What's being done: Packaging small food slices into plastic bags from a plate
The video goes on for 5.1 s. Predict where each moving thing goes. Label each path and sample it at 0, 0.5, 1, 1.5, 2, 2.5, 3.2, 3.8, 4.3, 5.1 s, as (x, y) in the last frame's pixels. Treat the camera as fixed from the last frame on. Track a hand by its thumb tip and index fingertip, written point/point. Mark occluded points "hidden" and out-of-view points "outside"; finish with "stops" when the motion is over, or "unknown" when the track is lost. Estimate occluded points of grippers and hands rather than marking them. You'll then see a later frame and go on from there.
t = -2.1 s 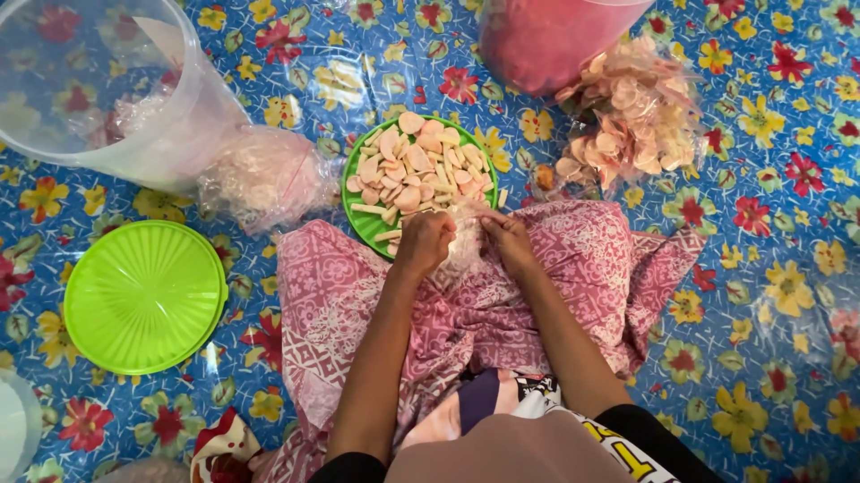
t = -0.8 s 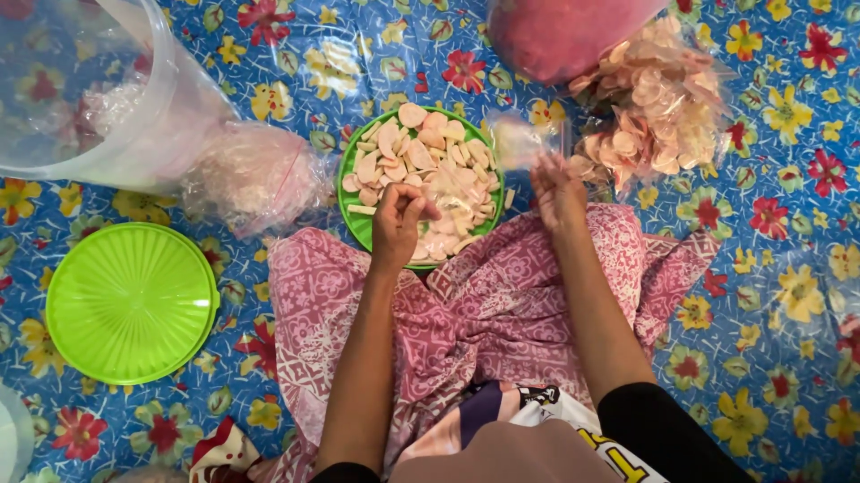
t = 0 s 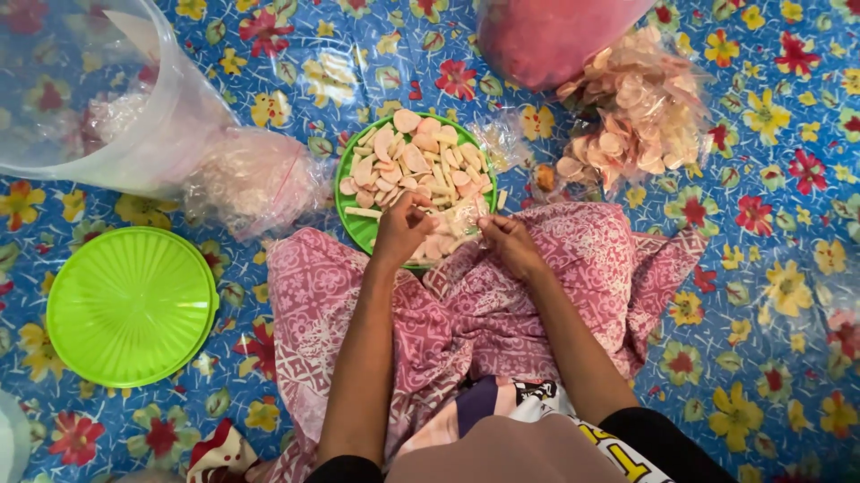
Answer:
small clear zip bag: (456, 224) (449, 230) (463, 236) (464, 230) (450, 222) (443, 210) (389, 181) (312, 166) (326, 159) (370, 164)
left hand: (431, 222)/(430, 207) (421, 214)/(419, 209) (462, 239)/(458, 235) (460, 233)/(451, 234) (430, 210)/(430, 192) (423, 193)/(398, 163) (394, 193)/(334, 147) (312, 184)/(271, 177) (322, 177)/(284, 164) (360, 178)/(326, 154)
right hand: (483, 224)/(480, 226) (472, 237)/(476, 229) (461, 249)/(469, 240) (469, 231)/(470, 235) (467, 231)/(472, 219) (469, 227)/(471, 212) (422, 194)/(420, 175) (434, 208)/(433, 200) (435, 152)/(429, 137) (438, 184)/(436, 173)

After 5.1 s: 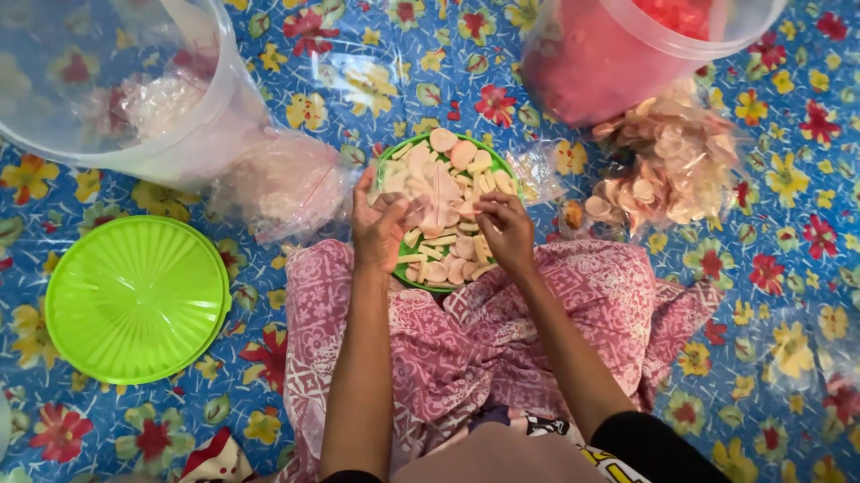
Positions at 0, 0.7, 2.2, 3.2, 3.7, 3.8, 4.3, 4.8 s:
small clear zip bag: (414, 188) (455, 223) (465, 229) (472, 238) (476, 235) (476, 230) (414, 187) (399, 181)
left hand: (404, 202)/(370, 172) (446, 236)/(422, 187) (476, 246)/(468, 225) (472, 234)/(467, 219) (472, 243)/(463, 229) (467, 236)/(458, 223) (409, 204)/(397, 197) (403, 195)/(390, 186)
right hand: (478, 215)/(478, 204) (497, 247)/(505, 234) (480, 229)/(494, 214) (506, 243)/(510, 241) (513, 241)/(518, 237) (508, 237)/(512, 232) (483, 207)/(486, 201) (447, 191)/(449, 178)

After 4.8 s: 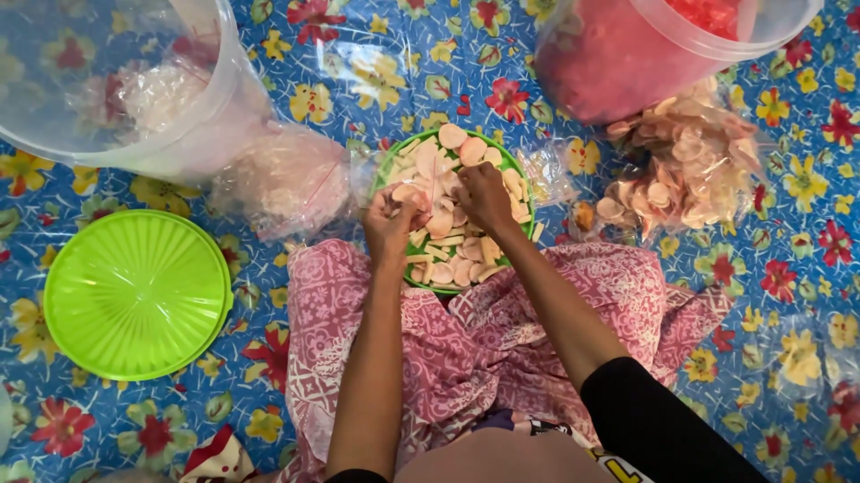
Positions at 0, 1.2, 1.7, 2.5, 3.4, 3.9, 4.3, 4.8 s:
small clear zip bag: (410, 181) (430, 195) (478, 235) (488, 227) (487, 256) (484, 261) stops
left hand: (414, 196)/(400, 186) (441, 212)/(429, 201) (471, 244)/(465, 228) (478, 245)/(472, 221) (488, 250)/(483, 232) (485, 256)/(481, 239) (484, 254)/(481, 242) (480, 248)/(473, 245)
right hand: (458, 189)/(460, 176) (491, 227)/(492, 219) (508, 241)/(512, 227) (516, 228)/(520, 228) (510, 234)/(512, 235) (506, 256)/(514, 230) (499, 263)/(507, 238) (498, 262)/(500, 259)

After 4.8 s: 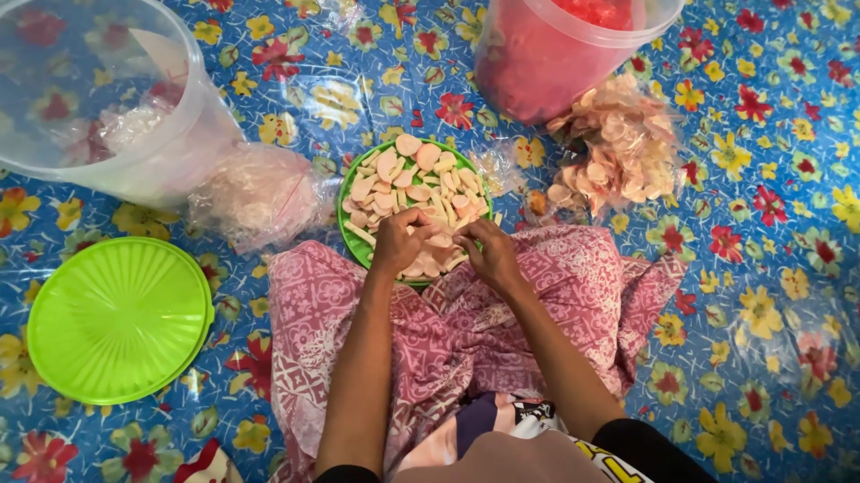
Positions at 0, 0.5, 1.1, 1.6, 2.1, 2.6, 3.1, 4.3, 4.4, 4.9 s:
bunch of empty clear plastic bags: (497, 168) (497, 168) (497, 168) (499, 168) (470, 194) (458, 205) (457, 212) (527, 168) stops
small clear zip bag: (439, 244) (484, 213) (648, 106) (642, 100) stops
small clear zip bag: hidden hidden hidden hidden hidden hidden hidden (429, 201) (428, 200) (442, 212)
left hand: (438, 230)/(432, 228) (431, 211)/(429, 195) (430, 217)/(428, 206) (423, 218)/(423, 207) (450, 214)/(437, 185) (456, 234)/(449, 216) (451, 235)/(445, 234) (419, 201)/(396, 169) (423, 203)/(402, 170) (434, 222)/(422, 199)
right hand: (456, 241)/(457, 238) (513, 214)/(512, 219) (651, 110)/(647, 123) (516, 179)/(514, 186) (495, 206)/(502, 215) (477, 226)/(483, 231) (457, 242)/(475, 227) (436, 236)/(440, 221) (437, 226)/(438, 218) (459, 220)/(460, 218)

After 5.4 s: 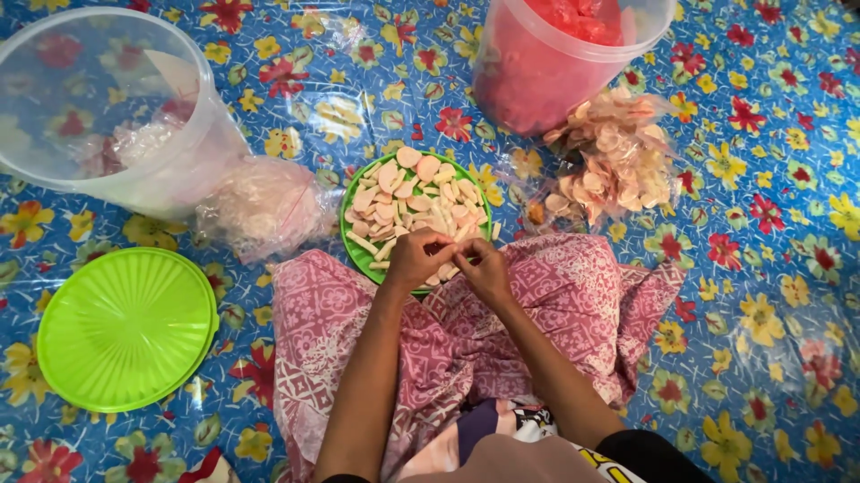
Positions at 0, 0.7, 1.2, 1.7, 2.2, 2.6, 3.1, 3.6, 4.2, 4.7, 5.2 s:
small clear zip bag: (450, 235) (448, 228) (448, 230) (450, 227) (447, 228) (403, 205) (399, 205) (402, 203) (433, 221) (437, 230) (442, 233)
left hand: (458, 248)/(454, 240) (443, 239)/(441, 236) (436, 225)/(434, 205) (449, 233)/(444, 205) (449, 236)/(443, 217) (390, 206)/(381, 198) (385, 207)/(376, 201) (389, 204)/(382, 197) (426, 228)/(422, 216) (429, 236)/(425, 224) (434, 237)/(433, 225)
right hand: (451, 255)/(456, 252) (460, 239)/(455, 241) (466, 237)/(469, 230) (464, 241)/(464, 231) (459, 242)/(452, 226) (447, 263)/(445, 254) (446, 250)/(438, 239) (409, 246)/(407, 233) (472, 223)/(467, 208) (476, 235)/(470, 221) (477, 236)/(469, 223)

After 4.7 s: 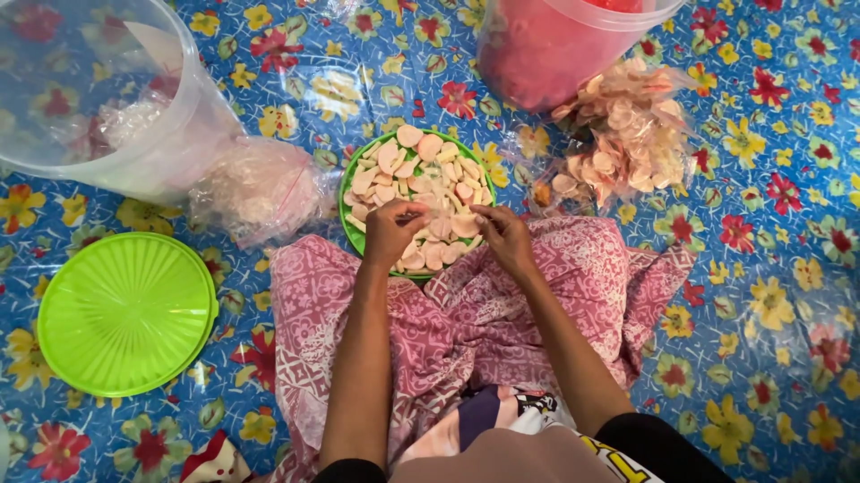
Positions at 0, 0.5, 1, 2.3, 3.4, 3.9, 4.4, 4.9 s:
small clear zip bag: (438, 215) (443, 217) (445, 215) (440, 200) (411, 194) (432, 196) (434, 201) (442, 228)
left hand: (430, 221)/(426, 208) (436, 223)/(434, 210) (441, 228)/(433, 191) (442, 211)/(418, 173) (405, 195)/(389, 175) (421, 205)/(411, 182) (428, 206)/(422, 184) (445, 225)/(439, 200)
right hand: (480, 220)/(473, 205) (480, 220)/(472, 207) (470, 218)/(466, 207) (452, 215)/(467, 190) (412, 253)/(417, 241) (472, 201)/(480, 195) (472, 209)/(480, 203) (460, 219)/(460, 213)

